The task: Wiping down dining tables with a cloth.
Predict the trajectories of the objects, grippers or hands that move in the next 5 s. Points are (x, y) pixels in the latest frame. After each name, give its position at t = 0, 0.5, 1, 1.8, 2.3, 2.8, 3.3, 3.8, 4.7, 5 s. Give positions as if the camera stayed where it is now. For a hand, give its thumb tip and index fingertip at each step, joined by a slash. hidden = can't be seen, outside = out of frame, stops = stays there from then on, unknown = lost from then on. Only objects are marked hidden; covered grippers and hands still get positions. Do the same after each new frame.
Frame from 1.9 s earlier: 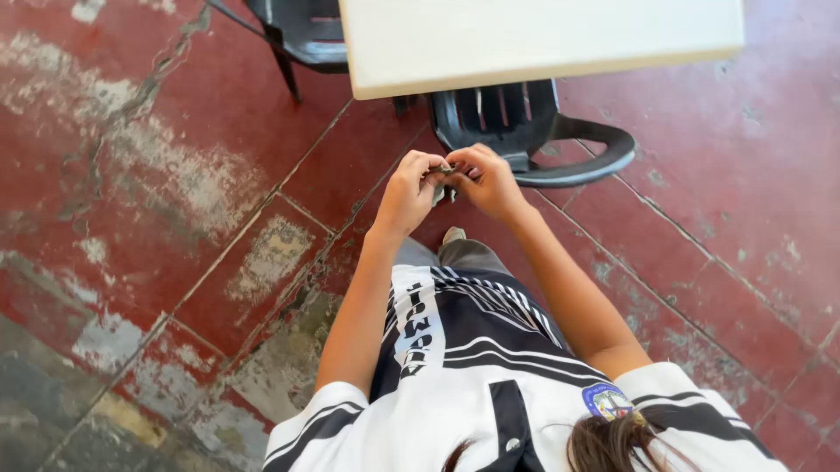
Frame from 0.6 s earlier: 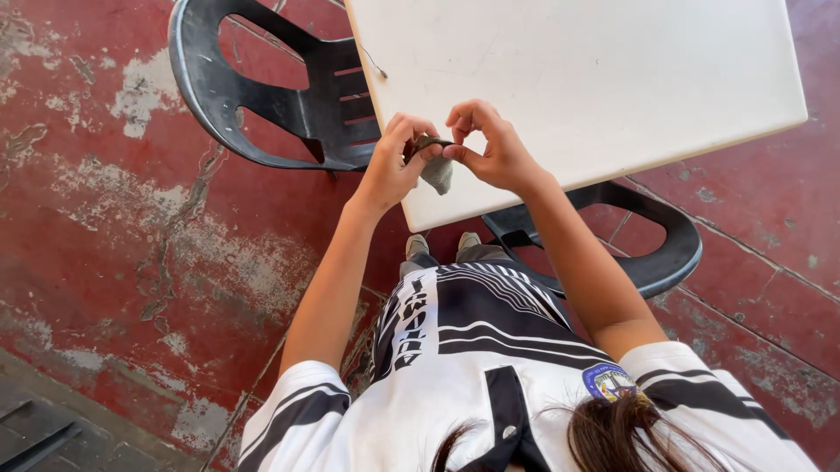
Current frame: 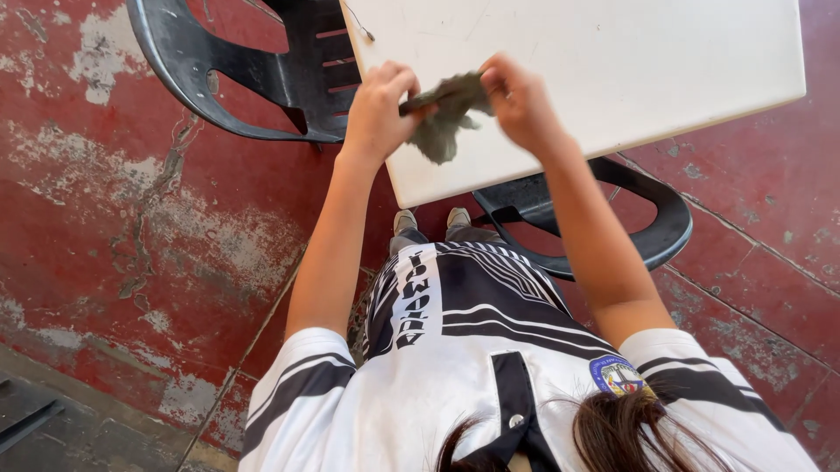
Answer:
gray-green cleaning cloth: (444, 113) (466, 85) (458, 136) (461, 103) (508, 105) (402, 135) (411, 70) (436, 60) (460, 12) outside
left hand: (428, 110)/(414, 94) (410, 110)/(416, 97) (406, 131)/(398, 125) (409, 162)/(412, 156) (396, 170)/(398, 162) (340, 87)/(350, 86) (324, 43)/(338, 44) (350, 41)/(359, 40) (364, 34)/(360, 1) (345, 3)/outside
right hand: (483, 80)/(481, 82) (519, 77)/(525, 72) (495, 114)/(520, 91) (451, 112)/(454, 79) (479, 114)/(499, 78) (400, 148)/(383, 116) (397, 68)/(423, 42) (437, 69)/(437, 29) (452, 14)/outside outside

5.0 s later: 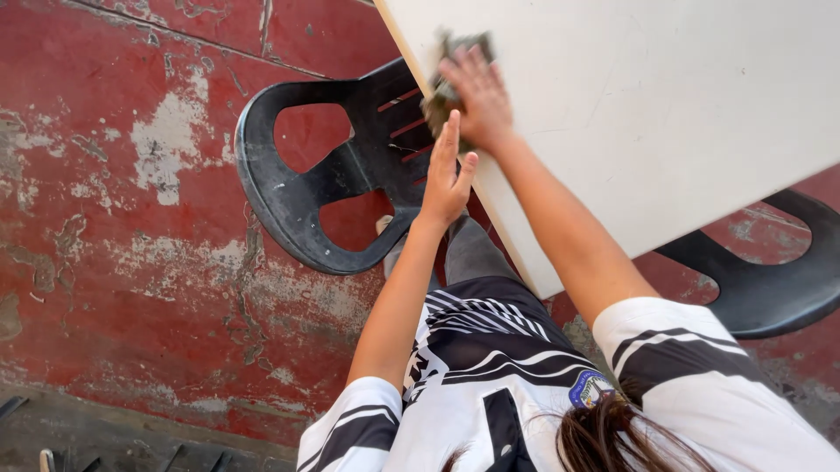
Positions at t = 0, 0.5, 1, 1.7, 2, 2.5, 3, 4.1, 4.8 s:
gray-green cleaning cloth: (459, 81) (328, 139) (101, 124) outside outside (456, 62) outside outside outside
left hand: (474, 159)/(454, 118) (320, 164)/(310, 125) (77, 138)/(75, 98) outside outside outside outside outside outside
right hand: (453, 102)/(450, 64) (328, 149)/(329, 128) (117, 123)/(114, 104) outside outside (476, 53)/(489, 83) outside outside outside

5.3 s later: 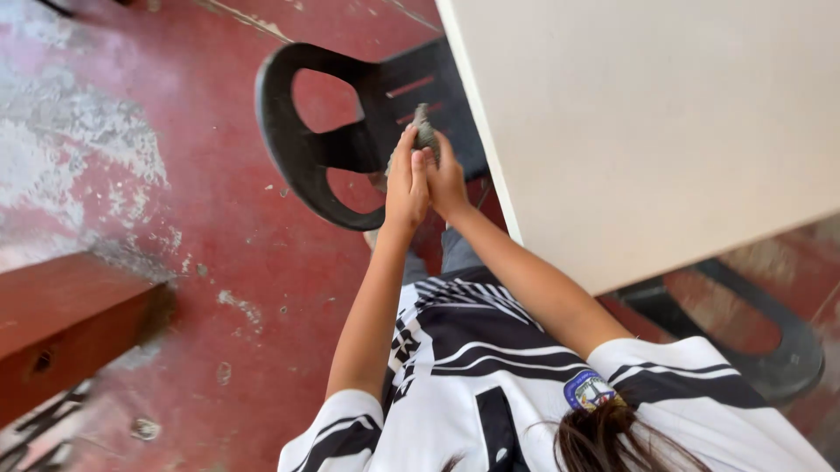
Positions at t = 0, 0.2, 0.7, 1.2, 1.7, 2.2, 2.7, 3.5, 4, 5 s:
gray-green cleaning cloth: (420, 136) (316, 135) (128, 132) outside outside outside outside (530, 74) (499, 19) (562, 146)
left hand: (415, 149)/(411, 125) (310, 155)/(303, 128) (86, 133)/(107, 111) outside outside outside outside outside outside outside/(558, 7)
right hand: (428, 144)/(431, 127) (324, 143)/(324, 127) (126, 129)/(136, 115) outside outside outside outside (532, 72)/(550, 83) (462, 11)/outside (551, 125)/(569, 143)

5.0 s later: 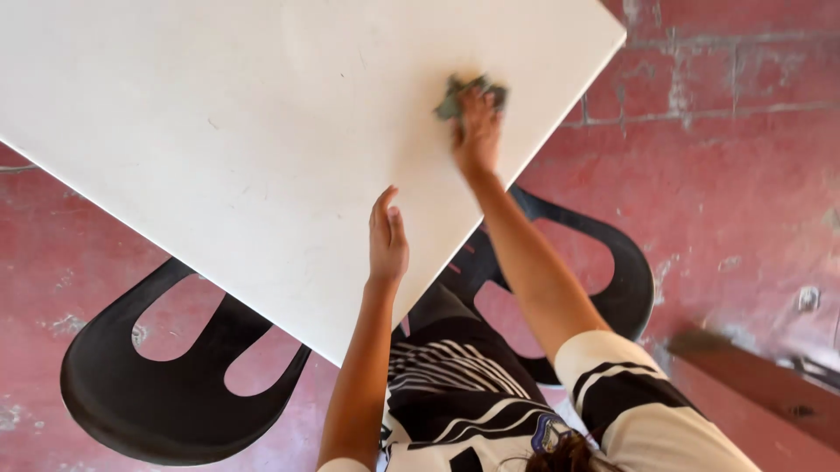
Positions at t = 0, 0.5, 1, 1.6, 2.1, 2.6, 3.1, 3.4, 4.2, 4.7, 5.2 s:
gray-green cleaning cloth: (470, 100) (402, 142) (263, 282) (193, 444) outside outside outside outside outside (107, 122) (12, 98)
left hand: (394, 208)/(395, 189) (285, 249)/(292, 228) (259, 335)/(262, 310) (186, 457)/(168, 447) outside outside outside outside outside outside outside
right hand: (454, 123)/(464, 95) (396, 166)/(387, 148) (284, 306)/(267, 302) (186, 431)/(179, 435) outside outside outside outside (22, 11)/outside (89, 123)/(105, 101) outside

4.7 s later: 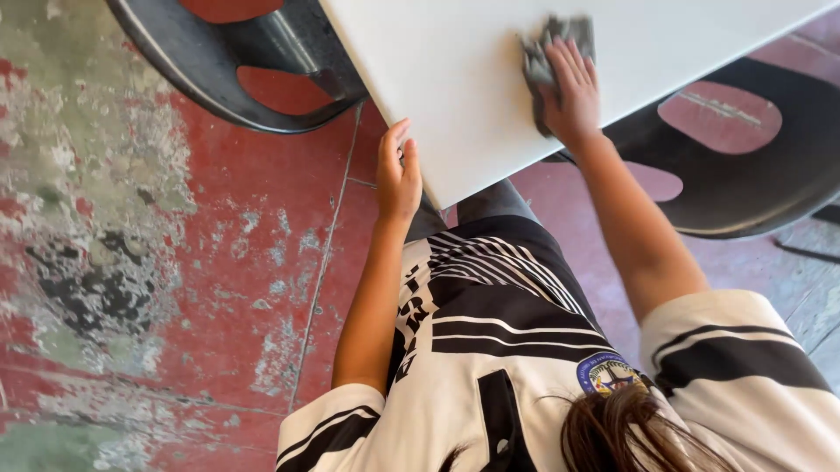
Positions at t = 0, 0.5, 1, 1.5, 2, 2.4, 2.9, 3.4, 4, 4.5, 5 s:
gray-green cleaning cloth: (556, 66) (501, 136) outside (393, 38) (423, 89) (443, 102) outside outside outside outside outside
left hand: (411, 142)/(407, 122) (464, 122)/(464, 103) (534, 44)/(529, 25) (421, 74)/(416, 59) (364, 113)/(369, 99) (371, 104)/(377, 86) (301, 32)/(317, 23) outside outside outside outside
right hand: (537, 93)/(540, 55) (503, 170)/(493, 138) outside (400, 88)/(378, 52) (412, 122)/(415, 86) (414, 111)/(442, 84) (334, 4)/outside outside outside outside outside

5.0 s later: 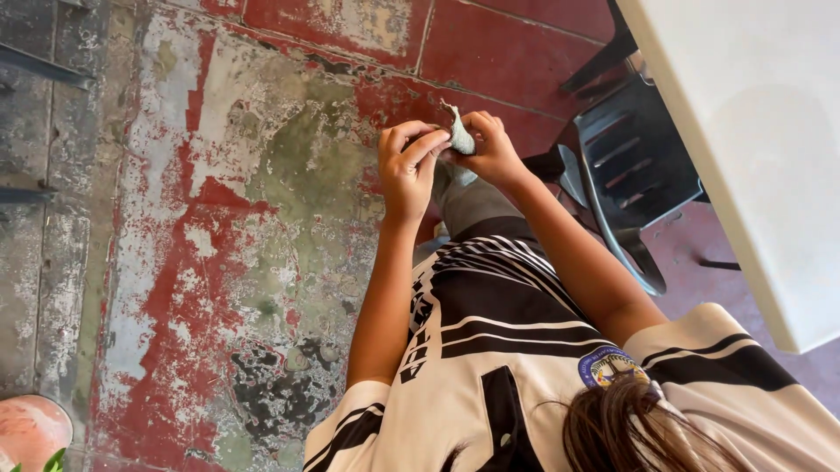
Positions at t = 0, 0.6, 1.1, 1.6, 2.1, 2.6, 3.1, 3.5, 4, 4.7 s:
gray-green cleaning cloth: (454, 136) outside outside outside outside outside (682, 41) (724, 2) (743, 168) (824, 151)
left hand: (446, 140)/(445, 131) outside outside outside outside outside outside outside (797, 5)/(805, 10) outside
right hand: (446, 159)/(456, 131) outside outside outside (715, 61)/(735, 55) outside (683, 18)/(718, 32) outside (784, 142)/(794, 161) (839, 119)/outside

